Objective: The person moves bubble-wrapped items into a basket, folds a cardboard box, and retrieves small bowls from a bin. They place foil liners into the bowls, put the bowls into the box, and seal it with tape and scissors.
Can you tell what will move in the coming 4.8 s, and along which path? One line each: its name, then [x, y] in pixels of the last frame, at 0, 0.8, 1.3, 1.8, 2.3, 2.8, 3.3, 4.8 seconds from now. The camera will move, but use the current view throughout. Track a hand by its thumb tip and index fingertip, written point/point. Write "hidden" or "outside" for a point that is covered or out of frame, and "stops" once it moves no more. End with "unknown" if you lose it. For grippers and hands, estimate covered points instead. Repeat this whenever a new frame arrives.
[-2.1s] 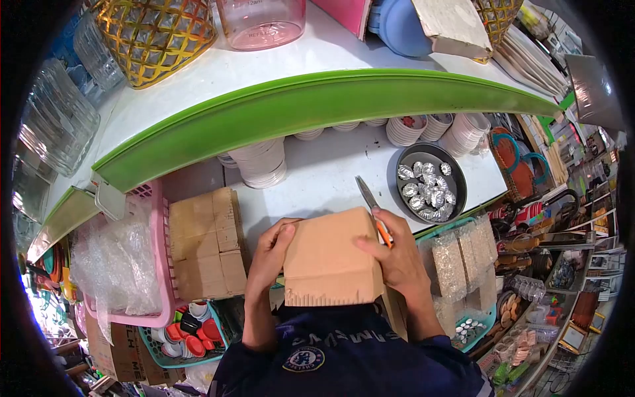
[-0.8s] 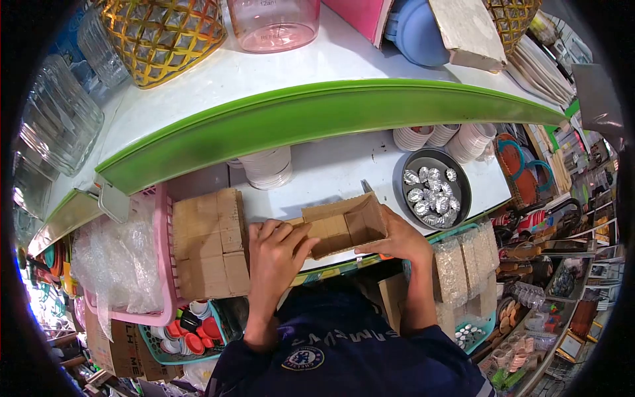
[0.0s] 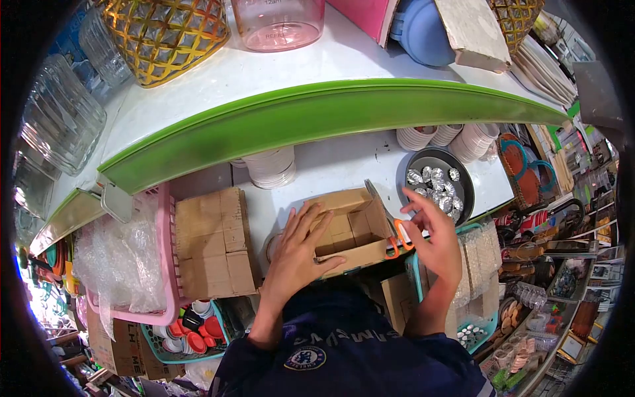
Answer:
left hand: [341, 260]/[328, 211] [338, 254]/[315, 207] [344, 253]/[308, 205] [344, 252]/[311, 205] [345, 253]/[306, 204] [344, 253]/[309, 203] stops
right hand: [404, 226]/[407, 189] [362, 253]/[364, 195] stops

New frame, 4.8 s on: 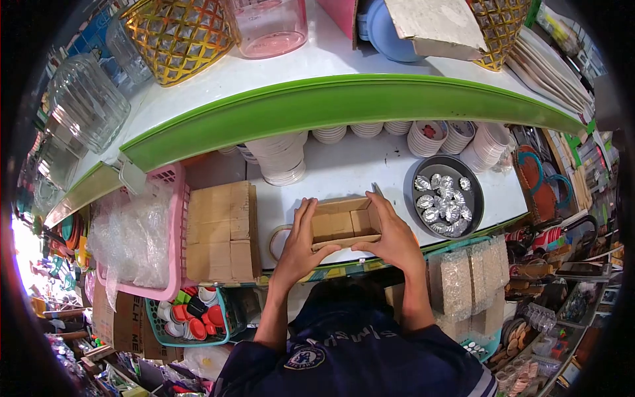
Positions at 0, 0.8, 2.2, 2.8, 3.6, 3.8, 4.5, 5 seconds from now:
stack of small white bowls, green-trimmed one among them: hidden hidden hidden hidden [196, 290] [196, 290] [199, 298] [197, 320]
left hand: [338, 248]/[314, 200] [277, 279]/[282, 270] [192, 308]/[188, 301] [199, 292]/[193, 283] [198, 297]/[194, 291] [198, 296]/[194, 290] [198, 301]/[191, 297] [191, 319]/[192, 313]
right hand: [355, 248]/[370, 193] [372, 243]/[376, 239] [200, 298]/[197, 295] [201, 284]/[205, 279] [199, 294]/[193, 284] [201, 296]/[195, 286] [202, 300]/[203, 288] [199, 310]/[201, 311]

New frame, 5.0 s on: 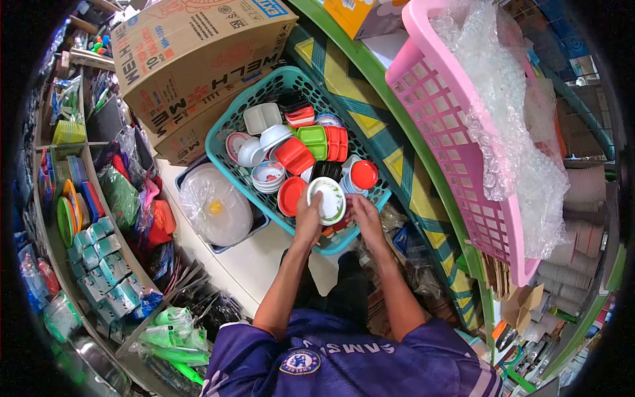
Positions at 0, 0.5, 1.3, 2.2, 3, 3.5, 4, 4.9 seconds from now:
stack of small white bowls, green-trimmed one among them: [325, 200] [292, 211] [291, 208] [292, 223] [386, 289] [436, 323] [473, 336] [515, 332]
stack of small white floral bowls: hidden hidden [321, 178] [323, 206] [392, 288] [441, 323] [464, 339] [497, 351]
left hand: [319, 192]/[322, 182] [286, 205]/[289, 193] [286, 200]/[286, 189] [276, 214]/[283, 204] [392, 283]/[399, 264] [445, 309]/[453, 302] [475, 332]/[482, 320] [523, 326]/[527, 310]
right hand: [349, 201]/[343, 198] [318, 189]/[316, 165] [324, 177]/[323, 171] [335, 201]/[339, 199] [400, 291]/[410, 282] [439, 324]/[447, 314] [464, 340]/[471, 330] [499, 352]/[503, 344]

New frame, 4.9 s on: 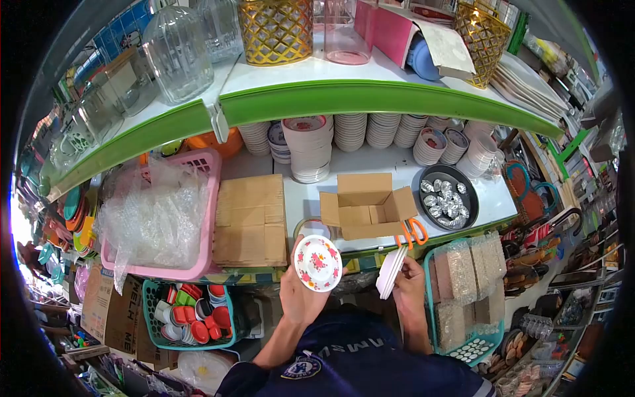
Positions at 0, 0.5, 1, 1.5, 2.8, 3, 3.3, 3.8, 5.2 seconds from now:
stack of small white bowls, green-trimmed one among them: [317, 264] [347, 273] [358, 271] [360, 269] [373, 262] [369, 265] [369, 265] [366, 265] hidden
stack of small white floral bowls: [391, 272] [397, 268] [376, 274] [373, 271] [409, 262] [391, 264] [379, 265] [386, 265] [373, 265]
left hand: [291, 262]/[305, 235] [332, 274]/[339, 247] [350, 275]/[349, 251] [346, 270]/[356, 249] [360, 258]/[365, 240] [366, 263]/[367, 244] [362, 264]/[365, 244] [357, 261]/[367, 245] [358, 266]/[358, 246]
right hand: [390, 270]/[393, 255] [398, 264]/[404, 252] [380, 271]/[389, 262] [378, 270]/[390, 263] [411, 259]/[419, 253] [398, 259]/[405, 255] [387, 260]/[394, 256] [397, 260]/[400, 249] [388, 259]/[391, 250]

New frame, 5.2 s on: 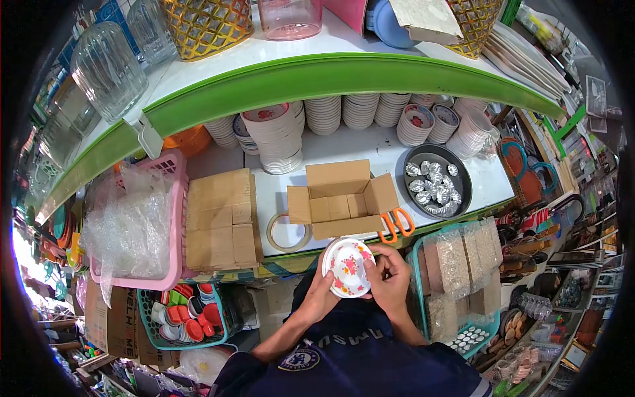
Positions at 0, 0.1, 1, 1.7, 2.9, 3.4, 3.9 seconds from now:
stack of small white floral bowls: [348, 267] [348, 269] [358, 289] [361, 264] [363, 260] [376, 260] [375, 260]
left hand: [331, 269]/[334, 243] [328, 270]/[336, 244] [341, 271]/[364, 263] [333, 267]/[344, 239] [331, 258]/[346, 236] [347, 255]/[368, 235] [354, 251]/[370, 230]
right hand: [364, 261]/[368, 250] [366, 260]/[368, 249] [372, 272]/[370, 255] [384, 263]/[385, 246] [390, 257]/[389, 245] [400, 257]/[400, 245] [400, 258]/[401, 245]

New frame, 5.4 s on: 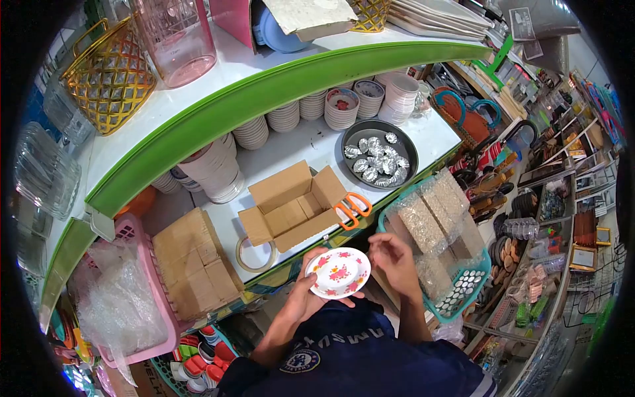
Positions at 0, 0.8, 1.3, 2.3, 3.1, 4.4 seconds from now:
stack of small white floral bowls: [337, 273] [349, 256] [355, 253] [359, 244] [361, 246] [357, 252]
fluted silver foil liner: [387, 182] [386, 170] [388, 170] [376, 217] [366, 232] [359, 243]
left hand: [314, 273]/[328, 248] [327, 258]/[338, 234] [332, 256]/[342, 232] [340, 243]/[346, 219] [345, 242]/[352, 220] [336, 251]/[345, 228]
right hand: [369, 254]/[368, 241] [380, 172]/[381, 167] [382, 171]/[384, 169] [384, 229]/[382, 220] [378, 243]/[374, 235] [376, 173]/[379, 170]

